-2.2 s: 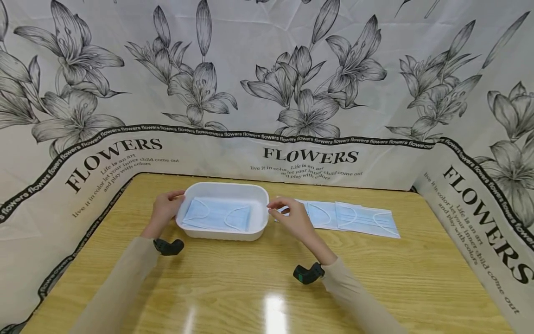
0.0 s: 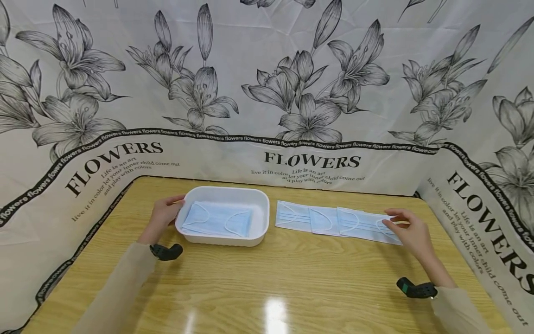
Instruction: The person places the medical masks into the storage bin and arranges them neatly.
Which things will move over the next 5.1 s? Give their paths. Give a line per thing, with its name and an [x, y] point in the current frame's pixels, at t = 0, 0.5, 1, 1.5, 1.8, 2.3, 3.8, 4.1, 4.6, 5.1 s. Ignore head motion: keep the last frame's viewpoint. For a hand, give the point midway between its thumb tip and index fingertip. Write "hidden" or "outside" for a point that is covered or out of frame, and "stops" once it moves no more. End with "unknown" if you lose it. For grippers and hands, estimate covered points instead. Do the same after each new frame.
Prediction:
right hand: [391, 215] [396, 214] [398, 216] [397, 216] [396, 215] [394, 216] [398, 218] [401, 220] [401, 222] [406, 222]

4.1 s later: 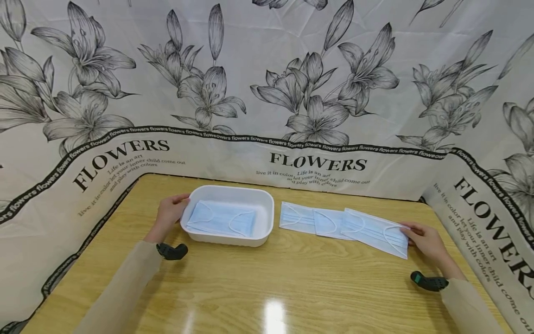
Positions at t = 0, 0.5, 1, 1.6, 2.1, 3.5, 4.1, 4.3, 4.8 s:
light blue medical mask: [375, 232] [376, 231] [381, 231] [375, 225] [360, 223] [311, 215] [290, 209] [281, 210] [264, 211]
right hand: [406, 225] [407, 227] [412, 226] [412, 221] [397, 218] [346, 209] [325, 203] [316, 203] [298, 201]

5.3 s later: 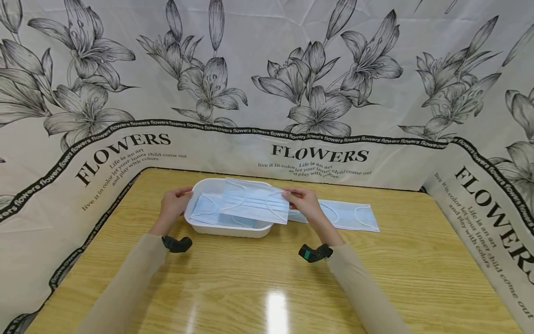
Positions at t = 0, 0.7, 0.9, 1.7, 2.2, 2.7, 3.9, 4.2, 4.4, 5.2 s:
light blue medical mask: [255, 201] [237, 201] [234, 201] [225, 205] [222, 206] [221, 209] stops
right hand: [290, 191] [273, 189] [270, 189] [258, 191] [254, 193] [253, 194] [256, 198] [258, 198] [262, 198] [285, 196]

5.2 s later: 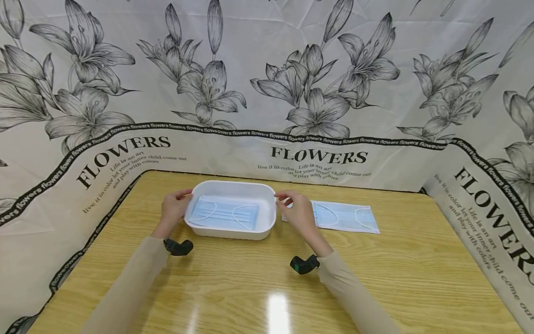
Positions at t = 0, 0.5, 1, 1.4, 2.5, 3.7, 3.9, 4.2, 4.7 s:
right hand: [284, 198] [300, 199] [316, 202] [328, 202] [358, 198] [371, 205] [371, 207] [371, 206] [375, 205]

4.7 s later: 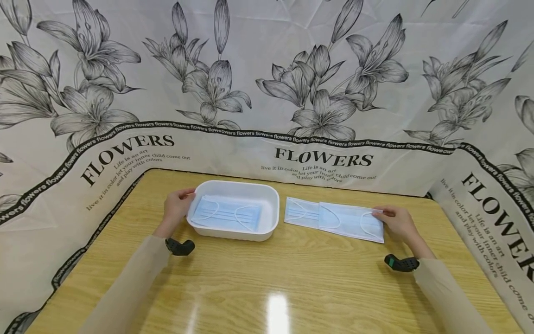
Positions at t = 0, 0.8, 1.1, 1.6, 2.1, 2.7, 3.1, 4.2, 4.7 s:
light blue medical mask: [350, 222] [349, 220] [346, 217] [341, 211] [331, 205] [313, 194] [290, 196] [250, 203] [237, 205]
right hand: [380, 208] [381, 207] [379, 204] [374, 197] [366, 191] [349, 183] [325, 185] [284, 190] [269, 192]

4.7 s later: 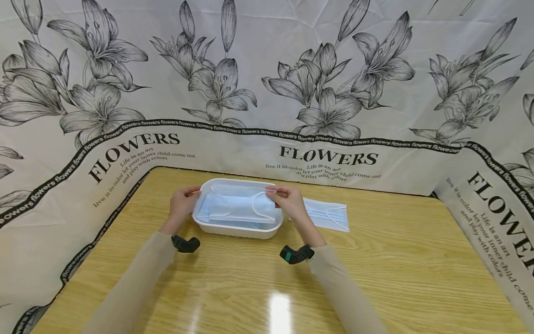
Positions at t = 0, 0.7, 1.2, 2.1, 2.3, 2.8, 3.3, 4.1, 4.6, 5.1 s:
light blue medical mask: [242, 203] [233, 206] [230, 208] [232, 211] stops
right hand: [275, 190] [265, 193] [262, 194] [266, 197] [266, 198] [268, 200] [270, 196] [296, 189] [316, 196] [335, 201]

